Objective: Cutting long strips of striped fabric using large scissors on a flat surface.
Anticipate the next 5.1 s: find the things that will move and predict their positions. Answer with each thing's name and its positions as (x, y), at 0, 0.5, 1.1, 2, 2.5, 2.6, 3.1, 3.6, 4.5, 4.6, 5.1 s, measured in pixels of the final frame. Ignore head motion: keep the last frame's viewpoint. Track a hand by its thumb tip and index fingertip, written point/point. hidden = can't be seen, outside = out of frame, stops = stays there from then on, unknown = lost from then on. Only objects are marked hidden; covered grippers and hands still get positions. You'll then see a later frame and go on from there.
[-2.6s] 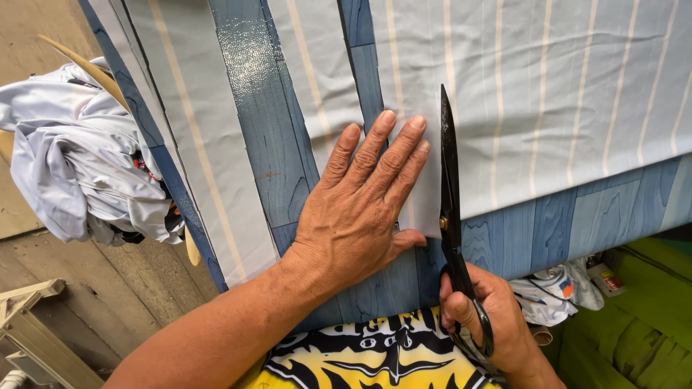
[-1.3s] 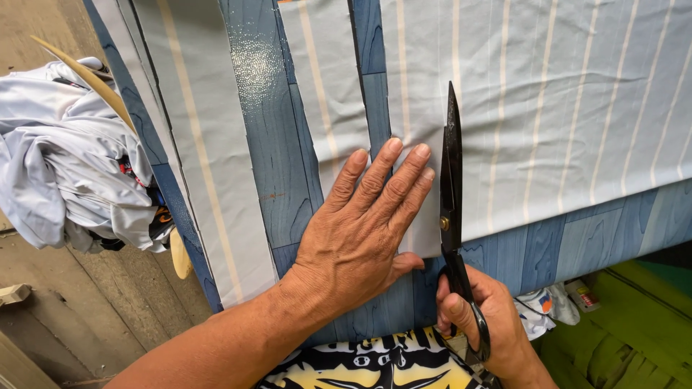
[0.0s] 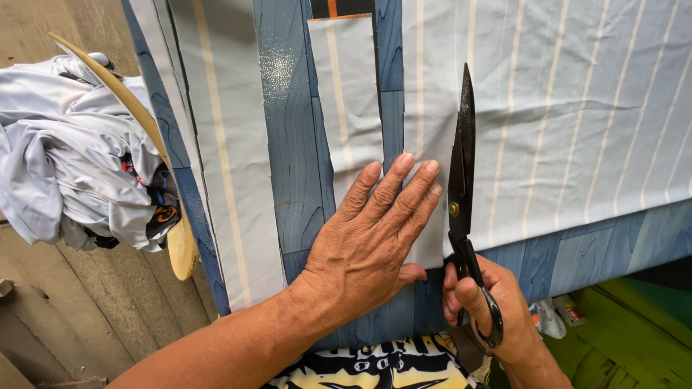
large black scissors: (461, 214) (461, 210) (465, 184) (468, 150) (469, 132) (468, 135) (467, 119) (466, 116) (471, 87) (471, 81) (499, 201)
left hand: (417, 274)/(440, 185) (416, 276)/(439, 187) (415, 276)/(442, 187) (415, 274)/(443, 189) (417, 275)/(445, 190) (433, 274)/(455, 190) (441, 115)/outside (436, 117)/outside (438, 116)/outside (437, 117)/outside (447, 96)/(446, 6)
right hand: (462, 280)/(446, 286) (464, 274)/(450, 286) (470, 251)/(453, 262) (478, 219)/(456, 232) (485, 200)/(454, 221) (484, 199)/(454, 223) (481, 187)/(452, 212) (470, 180)/(457, 211) (475, 144)/(467, 187) (479, 140)/(467, 184) (445, 289)/(459, 277)

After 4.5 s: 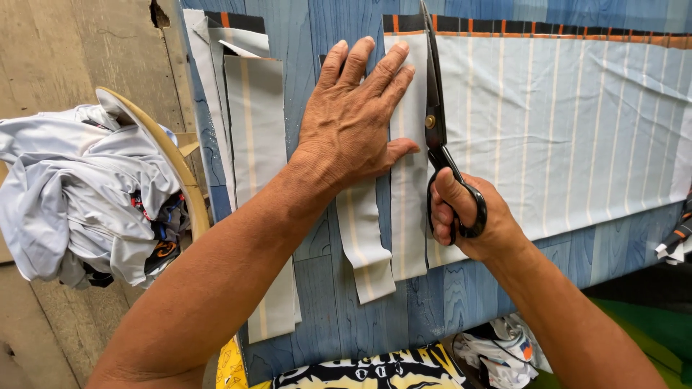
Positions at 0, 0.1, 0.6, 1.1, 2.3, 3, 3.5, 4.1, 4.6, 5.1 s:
large black scissors: (436, 126) (435, 122) (465, 211) (407, 255) (472, 299) (564, 306) (543, 331) (472, 345) (468, 342) (466, 340)
narrow striped fabric strip: (408, 160) (408, 160) (408, 160) (397, 152) hidden (485, 350) (485, 350) (404, 244) (392, 217) (381, 193)
left hand: (414, 149)/(409, 66) (413, 150)/(408, 66) (419, 132)/(413, 72) (406, 43)/outside unknown
right hand: (442, 167)/(441, 203) (444, 163)/(440, 200) (430, 289)/(441, 279) (432, 288)/(440, 301) (435, 355)/(446, 342) (551, 376)/(524, 344) outside/(510, 372) outside outside outside/(461, 381)

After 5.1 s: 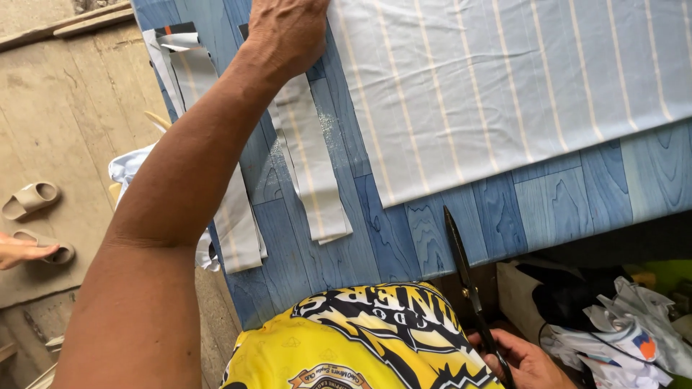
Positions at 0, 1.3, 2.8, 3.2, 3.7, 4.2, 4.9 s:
large black scissors: (471, 294) (469, 295) (457, 290) (448, 277) (442, 270) (443, 275) (435, 252)
narrow striped fabric strip: (305, 135) (299, 129) (289, 118) stops
left hand: (285, 24)/(318, 15) outside (399, 195)/(387, 135) (399, 195)/(385, 137) (397, 195)/(385, 137) (397, 194)/(385, 136) (397, 193)/(383, 128)
right hand: (484, 353)/(469, 338) (486, 358)/(471, 340) (484, 360)/(464, 360) (461, 341)/(450, 337) (450, 335)/(443, 328) (444, 341)/(444, 332) (432, 306)/(438, 317)

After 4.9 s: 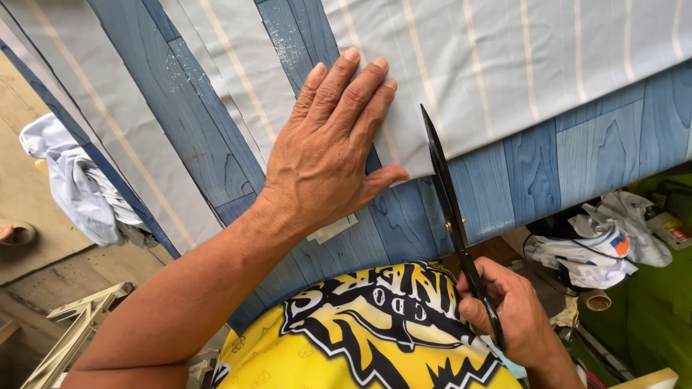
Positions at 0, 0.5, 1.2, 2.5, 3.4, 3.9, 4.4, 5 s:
large black scissors: (456, 227) (453, 222) (451, 199) (446, 172) (439, 146) (437, 134) (429, 112) (422, 85)
left hand: (416, 175)/(390, 82) (411, 174)/(390, 83) (412, 174)/(390, 82) (404, 178)/(391, 84) (399, 178)/(392, 82) stops
right hand: (461, 299)/(462, 299) (448, 291)/(464, 298) (452, 272)/(456, 274) (442, 243)/(455, 254) (433, 220)/(445, 229) (437, 210)/(449, 222) (431, 188)/(439, 201) (430, 161)/(434, 179)

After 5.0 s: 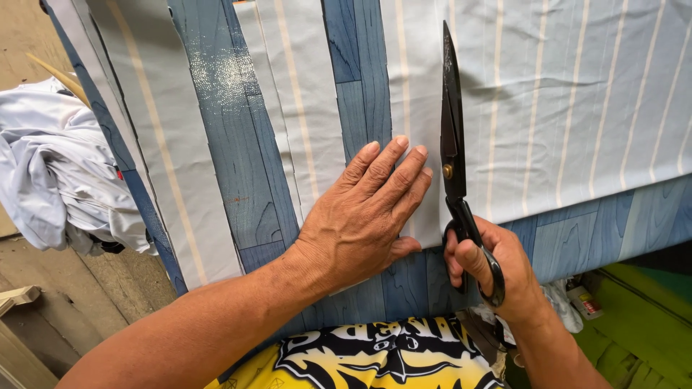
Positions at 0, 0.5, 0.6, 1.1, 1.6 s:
large black scissors: (454, 176) (455, 169) (454, 162) (457, 141) (453, 140)
right hand: (460, 245)/(447, 253) (454, 233)/(457, 258) (461, 229)/(453, 246) (464, 213)/(448, 220) (447, 205)/(455, 231)

